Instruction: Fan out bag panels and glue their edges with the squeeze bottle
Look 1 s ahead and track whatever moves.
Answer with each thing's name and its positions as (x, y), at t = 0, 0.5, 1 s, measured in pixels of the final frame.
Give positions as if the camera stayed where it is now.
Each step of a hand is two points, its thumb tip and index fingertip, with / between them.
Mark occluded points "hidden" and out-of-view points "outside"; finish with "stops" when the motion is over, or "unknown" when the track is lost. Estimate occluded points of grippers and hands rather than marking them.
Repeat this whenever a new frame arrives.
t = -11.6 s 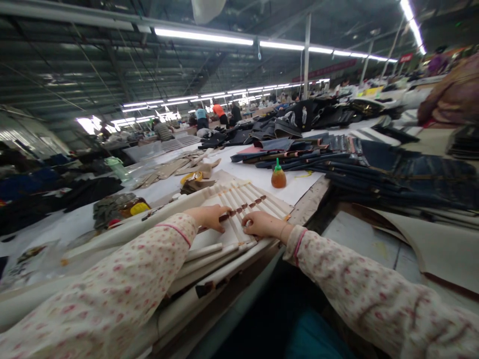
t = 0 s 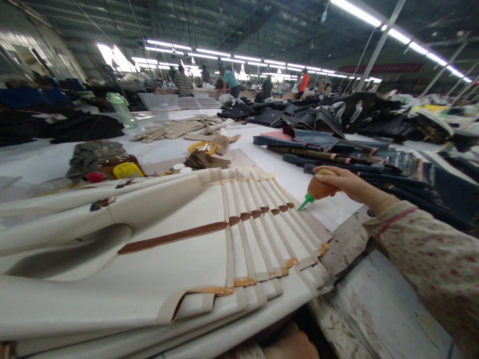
amber glue squeeze bottle with green nozzle: (320, 187) (330, 197) (341, 204)
right hand: (314, 177)/(311, 172) (323, 186)/(317, 182) (333, 193)/(326, 187)

